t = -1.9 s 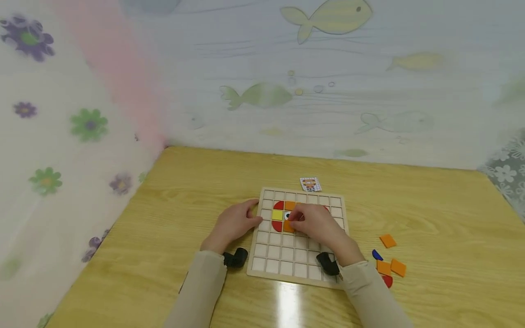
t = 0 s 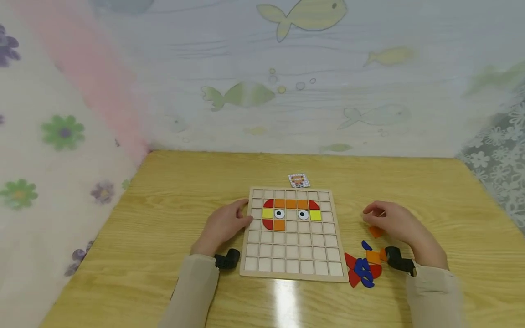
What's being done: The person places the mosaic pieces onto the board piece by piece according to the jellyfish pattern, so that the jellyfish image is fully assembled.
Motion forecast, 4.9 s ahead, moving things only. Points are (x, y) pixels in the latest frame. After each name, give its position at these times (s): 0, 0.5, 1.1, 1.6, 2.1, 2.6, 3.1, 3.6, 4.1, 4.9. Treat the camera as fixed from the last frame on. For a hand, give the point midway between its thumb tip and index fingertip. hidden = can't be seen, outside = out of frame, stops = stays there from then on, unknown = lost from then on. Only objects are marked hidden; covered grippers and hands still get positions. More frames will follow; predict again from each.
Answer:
orange square tile: (377, 231) (372, 226) (370, 219) (345, 210) (312, 214) (296, 221) (291, 226) stops
right hand: (360, 216) (366, 227) (364, 218) (339, 208) (308, 209) (294, 218) (290, 222) (294, 221) (317, 219) (349, 226)

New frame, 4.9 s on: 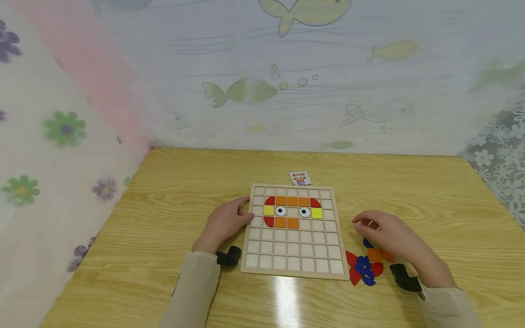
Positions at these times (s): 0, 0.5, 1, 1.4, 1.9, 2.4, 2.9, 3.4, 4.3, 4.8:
orange square tile: (387, 255) (387, 255) (388, 254) (386, 251) (383, 241) (361, 231) (338, 219) (323, 214) (306, 222) (306, 224)
right hand: (350, 225) (374, 236) (381, 249) (377, 250) (376, 239) (357, 225) (332, 217) (316, 212) (303, 219) (303, 221)

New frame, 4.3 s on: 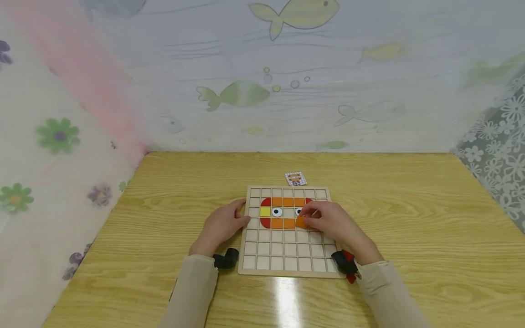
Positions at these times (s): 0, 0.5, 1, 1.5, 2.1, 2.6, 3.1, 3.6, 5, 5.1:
red quarter-circle tile: (349, 256) (349, 256) (349, 256) (349, 256) (349, 256) (348, 258) (346, 249) (344, 243) (327, 226) (326, 226)
right hand: (299, 219) (299, 221) (300, 219) (316, 208) (329, 219) (338, 242) (338, 245) (340, 243) (324, 224) (322, 223)

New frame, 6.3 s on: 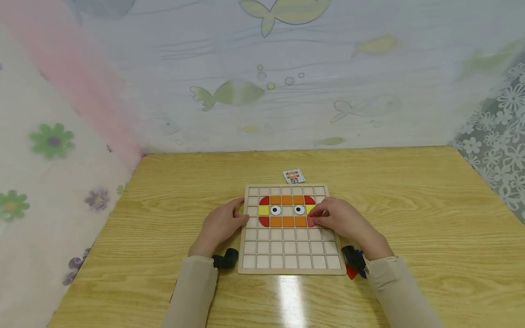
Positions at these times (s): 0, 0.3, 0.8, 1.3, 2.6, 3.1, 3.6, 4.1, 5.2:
orange square tile: hidden hidden hidden hidden (369, 249) (370, 248) (367, 247) (364, 243) (343, 228)
right hand: (309, 219) (310, 220) (312, 214) (319, 210) (349, 230) (364, 246) (363, 246) (363, 246) (337, 228)

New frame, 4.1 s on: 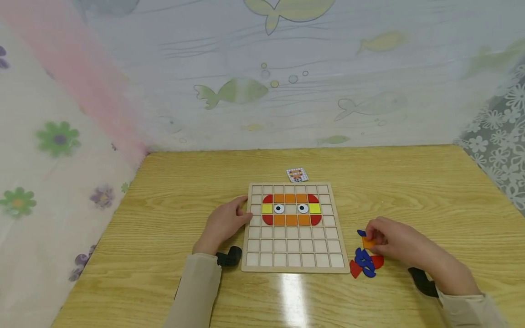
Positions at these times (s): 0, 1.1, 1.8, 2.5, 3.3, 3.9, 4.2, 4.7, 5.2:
orange square tile: (368, 242) (347, 227) (320, 211) (295, 228) (292, 232) stops
right hand: (367, 245) (341, 227) (315, 209) (289, 225) (288, 228) (302, 220) (321, 220) (341, 223) (353, 238)

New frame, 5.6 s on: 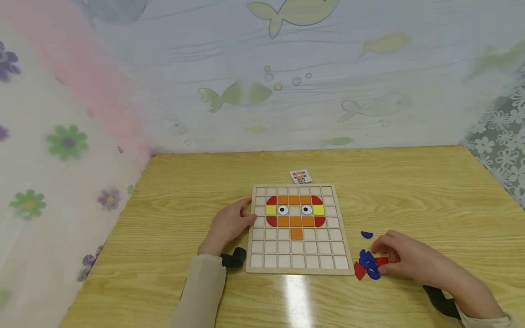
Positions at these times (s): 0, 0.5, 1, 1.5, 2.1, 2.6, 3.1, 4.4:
red quarter-circle tile: (382, 262) (383, 253) (384, 253) (389, 251) (379, 241) (350, 234) (319, 229) (308, 233)
right hand: (371, 260) (377, 255) (376, 257) (378, 254) (369, 247) (339, 236) (313, 228) (304, 232)

